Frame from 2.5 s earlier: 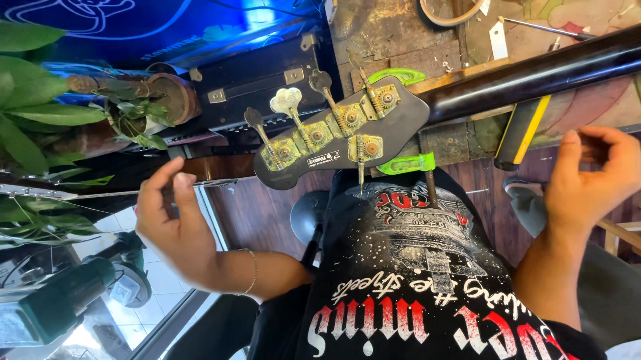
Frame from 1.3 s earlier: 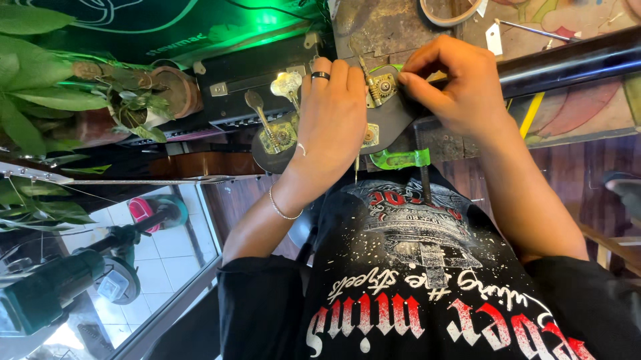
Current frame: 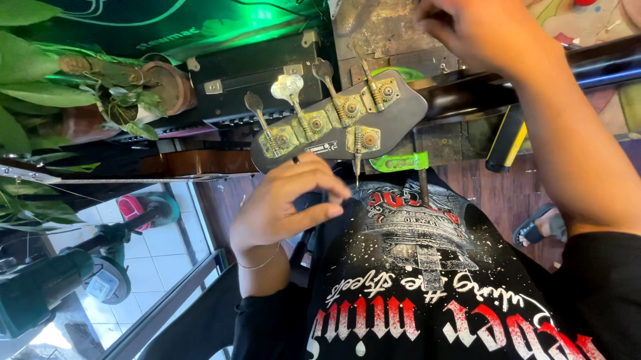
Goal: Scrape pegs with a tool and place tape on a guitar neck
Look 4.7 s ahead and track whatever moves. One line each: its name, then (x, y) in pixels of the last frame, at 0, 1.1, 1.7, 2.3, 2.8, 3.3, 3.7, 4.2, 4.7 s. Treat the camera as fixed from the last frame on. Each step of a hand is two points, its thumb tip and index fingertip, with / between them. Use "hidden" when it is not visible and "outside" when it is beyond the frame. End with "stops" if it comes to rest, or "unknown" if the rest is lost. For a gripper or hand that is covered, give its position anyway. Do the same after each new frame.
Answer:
yellow and black electric screwdriver: (508, 136) (508, 136) (542, 141) (610, 140) (627, 122) (553, 71) (500, 56) (465, 56) (439, 59)
left hand: (342, 208)/(346, 199) (351, 105)/(371, 85) (339, 94)/(363, 109) (380, 100)/(391, 95) (355, 105)/(386, 102) (391, 72)/(413, 80) (397, 76)/(408, 89) (397, 76)/(422, 70) (395, 73)/(420, 70)
right hand: (427, 26)/(423, 25) (536, 128)/(547, 112) (531, 168)/(555, 154) (595, 141)/(634, 144) (596, 115)/(633, 108) (537, 75)/(568, 41) (474, 66)/(569, 2) (434, 74)/(510, 5) (436, 79)/outside

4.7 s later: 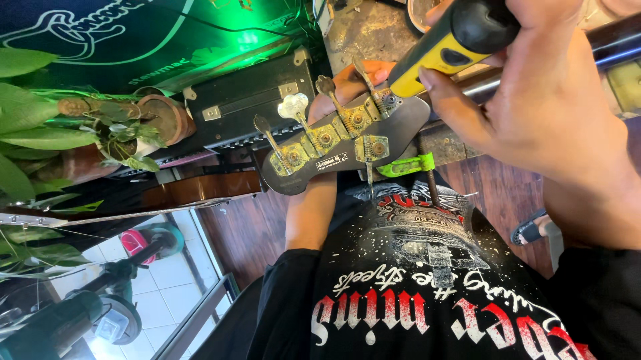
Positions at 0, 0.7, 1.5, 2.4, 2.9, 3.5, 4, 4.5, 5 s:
yellow and black electric screwdriver: (449, 49) (454, 46) (448, 51) (464, 48) (479, 38) (531, 39) (544, 42) (562, 46) (536, 44)
left hand: (385, 76)/(408, 71) (384, 73)/(406, 74) (385, 71)/(401, 84) (383, 73)/(404, 80) (384, 74)/(394, 92) (385, 81)/(391, 92) (384, 86)/(387, 91) (401, 27)/(399, 32) (375, 47)/(376, 54)
right hand: (430, 76)/outside (436, 71)/(508, 12) (430, 77)/outside (438, 68)/outside (460, 50)/outside (516, 41)/(541, 12) (525, 49)/(556, 14) (556, 51)/(569, 8) (500, 61)/outside

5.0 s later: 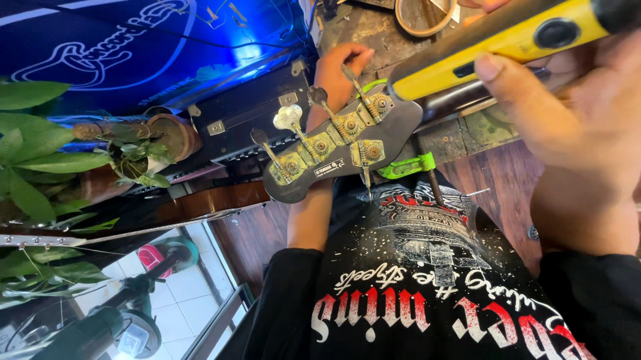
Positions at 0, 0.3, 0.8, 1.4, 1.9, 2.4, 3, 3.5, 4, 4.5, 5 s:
yellow and black electric screwdriver: (516, 44) (433, 67) (430, 73) (403, 83) (404, 79) (408, 79) (431, 69) (544, 109) (592, 126) (568, 117) (556, 112)
left hand: (370, 54)/(372, 60) (340, 100)/(352, 104) (344, 101)/(362, 108) (347, 97)/(363, 103) (345, 99)/(366, 107) (352, 97)/(370, 108) (347, 99)/(364, 108) (325, 95)/(339, 97) (238, 176)/(232, 168) (361, 128)/(351, 124) (343, 129)/(342, 134)
right hand: (485, 61)/outside (409, 90)/(456, 30) (416, 89)/(462, 24) (397, 103)/(426, 28) (396, 104)/(432, 27) (397, 103)/(435, 28) (419, 89)/(499, 14) unknown

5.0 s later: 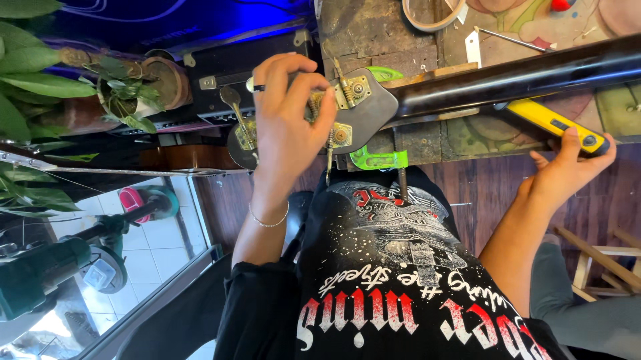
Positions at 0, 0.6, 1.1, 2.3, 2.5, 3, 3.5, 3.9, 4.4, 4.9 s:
yellow and black electric screwdriver: (554, 125) (534, 123) (520, 126) stops
roll of masking tape: (433, 8) (433, 8) (433, 8) outside (436, 7) (386, 89) (378, 94) (381, 92) (392, 92) (392, 86)
left hand: (326, 86)/(323, 92) (246, 115)/(246, 111) (363, 49)/(362, 45) (178, 144)/(157, 135) (185, 157)/(164, 151) (357, 136)/(346, 115) (370, 132)/(352, 116) (359, 117)/(354, 114) (367, 120)/(360, 115) (368, 108)/(366, 95)
right hand: (574, 132)/(604, 134) (565, 134)/(587, 133) (560, 147)/(597, 142) outside (487, 30)/(483, 18) (435, 132)/(436, 121) (416, 141)/(406, 129) (410, 137)/(402, 128) (407, 140)/(402, 129) (406, 126)/(405, 116)

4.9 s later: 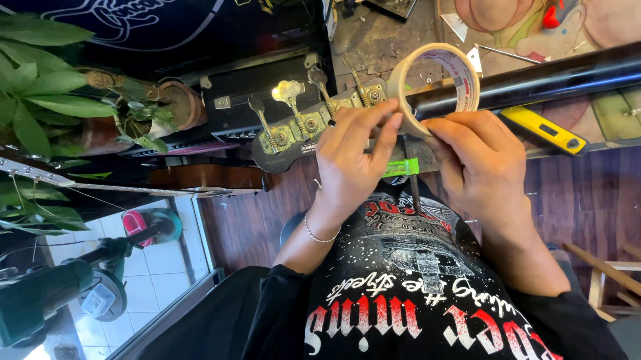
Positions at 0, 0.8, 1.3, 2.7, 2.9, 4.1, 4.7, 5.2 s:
roll of masking tape: (434, 91) (439, 104) (435, 171) (426, 218) (462, 191) (434, 56) (401, 43) (381, 58)
left hand: (397, 119)/(395, 107) (394, 125)/(391, 127) (404, 186)/(397, 173) (383, 228)/(388, 222) (356, 198)/(341, 182) (324, 129)/(326, 112) (354, 57)/(349, 70) (345, 65)/(335, 81)
right hand: (432, 135)/(429, 126) (440, 145)/(437, 136) (441, 214)/(440, 203) (461, 221)/(459, 224) (498, 202)/(489, 203) (435, 90)/(440, 79) (401, 75)/(415, 70) (375, 60)/(417, 62)

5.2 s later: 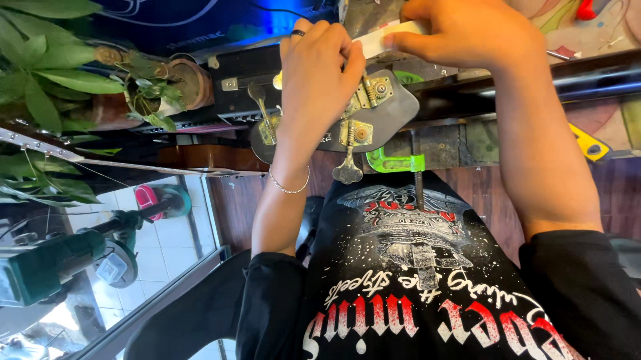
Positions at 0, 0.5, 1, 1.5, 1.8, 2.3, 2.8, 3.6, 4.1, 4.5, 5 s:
roll of masking tape: (396, 37) (384, 38) (382, 38) (384, 34) (392, 22) (539, 64) (530, 150) (535, 156) (535, 158) (539, 164) (512, 175)
tarnished metal tuning peg: (375, 91) (375, 91) (375, 91) (375, 91) (375, 91) (378, 89) (381, 87) (380, 71) (406, 42) (368, 58) (384, 112)
left hand: (356, 44)/(344, 61) (353, 44)/(340, 65) (331, 52)/(365, 24) (335, 51)/(363, 26) (336, 50)/(364, 24) (362, 87)/(381, 86) (365, 92)/(374, 99) (361, 71)/(377, 82) (382, 52)/(390, 22) (348, 78)/(363, 29) (370, 131)/(383, 78)
right hand: (389, 39)/(434, 43) (371, 44)/(403, 49) (366, 44)/(394, 46) (369, 42)/(404, 44) (372, 33)/(403, 44) (569, 73)/(565, 83) (559, 165)/(550, 173) (563, 166)/(554, 179) (564, 168)/(546, 182) (574, 181)/(558, 201) (545, 198)/(527, 200)

